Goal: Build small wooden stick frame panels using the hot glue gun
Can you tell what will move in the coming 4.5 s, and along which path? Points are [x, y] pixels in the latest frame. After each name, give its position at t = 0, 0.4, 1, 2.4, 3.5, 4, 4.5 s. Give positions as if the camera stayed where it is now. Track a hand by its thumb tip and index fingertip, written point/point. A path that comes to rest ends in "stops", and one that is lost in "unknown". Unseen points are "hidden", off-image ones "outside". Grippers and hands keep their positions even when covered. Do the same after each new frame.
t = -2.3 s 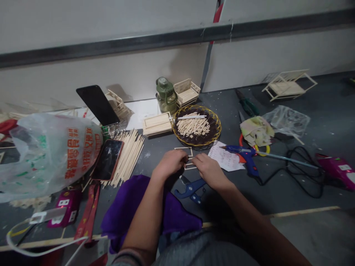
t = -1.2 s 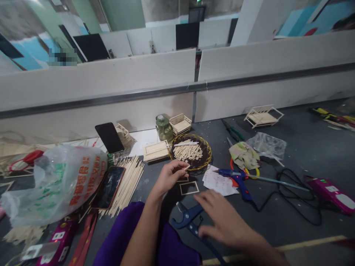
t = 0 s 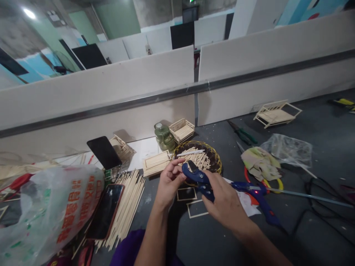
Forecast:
blue cutting pliers: [199, 180] [199, 180] [199, 181] [199, 182] [199, 182] [212, 175] [203, 249]
short wooden crossbar stick: [181, 167] [183, 167] hidden hidden hidden [189, 175] [185, 174]
right hand: [207, 191]/[202, 171] [207, 192]/[202, 172] [205, 191]/[201, 176] [206, 190]/[202, 174] [206, 192]/[201, 175] [211, 184]/[210, 172] [216, 265]/[202, 238]

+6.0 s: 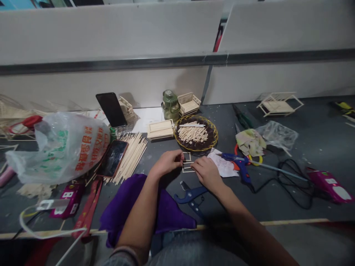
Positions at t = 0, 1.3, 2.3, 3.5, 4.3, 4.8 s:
short wooden crossbar stick: [188, 163] [193, 163] [190, 163] hidden [193, 168] [193, 167]
left hand: [181, 164]/[184, 162] [183, 164]/[186, 163] [181, 163]/[186, 162] [195, 179]/[195, 179] [188, 166]/[188, 170] [189, 167]/[188, 171]
right hand: [194, 168]/[192, 167] [200, 168]/[198, 168] [192, 169]/[192, 170] [208, 170]/[205, 169] [200, 172]/[202, 172] [200, 171]/[202, 172]

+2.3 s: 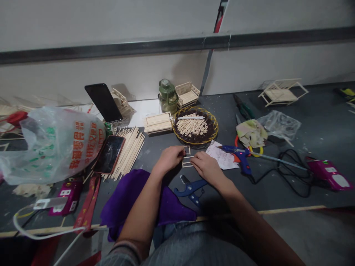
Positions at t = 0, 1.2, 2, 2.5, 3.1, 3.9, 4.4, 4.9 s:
left hand: [180, 157]/[185, 156] [195, 173]/[195, 173] [187, 160]/[187, 164] [188, 161]/[187, 164] [188, 161]/[187, 165] [188, 162]/[189, 160] [174, 150]/[173, 147] [173, 149]/[171, 147]
right hand: [192, 162]/[192, 164] [208, 163]/[205, 163] [200, 165]/[201, 166] [200, 164]/[201, 166] [200, 164]/[201, 166] [201, 164]/[201, 165] [218, 146]/[216, 144] [192, 136]/[192, 136]

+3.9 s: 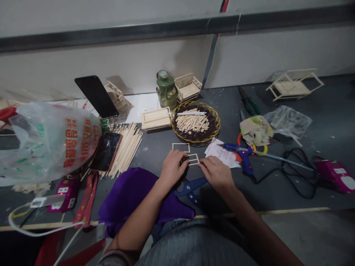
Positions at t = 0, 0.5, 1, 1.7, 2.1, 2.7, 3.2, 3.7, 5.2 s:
short thin wooden stick: hidden [174, 152] [172, 151] [179, 154] [178, 153] [180, 154] [184, 156] stops
tiny wooden ornament piece: hidden hidden [189, 133] [185, 150] [183, 159] stops
left hand: [187, 161]/[188, 159] [172, 148]/[171, 146] [171, 148]/[169, 146] [174, 150]/[173, 147] [174, 151]/[172, 147] [174, 151]/[174, 148] [178, 159]/[180, 153] [179, 160]/[181, 155] [182, 160]/[183, 155]
right hand: [201, 163]/[201, 164] [219, 145]/[216, 143] [191, 133]/[192, 134] [188, 162]/[188, 163] [183, 160]/[186, 161] [186, 161]/[188, 162] [192, 161]/[194, 163] [193, 160]/[195, 163] [206, 157]/[206, 158]

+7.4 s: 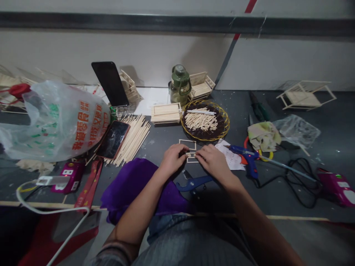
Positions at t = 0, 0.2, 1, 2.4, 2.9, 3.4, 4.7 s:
left hand: [186, 156]/[190, 152] [186, 155]/[189, 152] [187, 157]/[190, 152] [182, 145]/[183, 143] stops
right hand: [197, 155]/[196, 156] [197, 155]/[196, 156] [200, 157]/[199, 158] [214, 124]/[215, 127] [214, 147]/[212, 146] [214, 146]/[213, 144] [207, 126]/[206, 128]

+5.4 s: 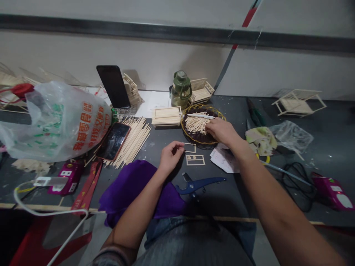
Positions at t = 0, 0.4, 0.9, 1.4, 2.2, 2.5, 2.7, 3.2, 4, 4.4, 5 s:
blue cutting pliers: [194, 185] [194, 185] [194, 185] [194, 185] [194, 185] [194, 185] [194, 185] [194, 185] [197, 188] [199, 154] [202, 114]
short thin wooden stick: [189, 151] [189, 151] [189, 152] [189, 152] [190, 152] [190, 151] [189, 152] [175, 153] [168, 148] [165, 146] [173, 147]
tiny wooden ornament piece: hidden hidden [208, 131] [200, 157] stops
left hand: [183, 149]/[184, 147] [184, 149]/[184, 147] [184, 149]/[184, 147] [185, 149]/[185, 147] [184, 150]/[185, 147] [185, 150]/[185, 148] [185, 149]/[185, 147] [172, 139]/[173, 138] [166, 142]/[163, 137] [165, 142]/[163, 137] [172, 142]/[170, 140]
right hand: [209, 129]/[208, 132] [206, 130]/[205, 132] [210, 131]/[209, 131] [202, 158]/[202, 157] [203, 158]/[202, 158] [205, 160]/[202, 157] [207, 159]/[204, 154] [207, 163]/[204, 160] [220, 191]/[210, 185] unknown

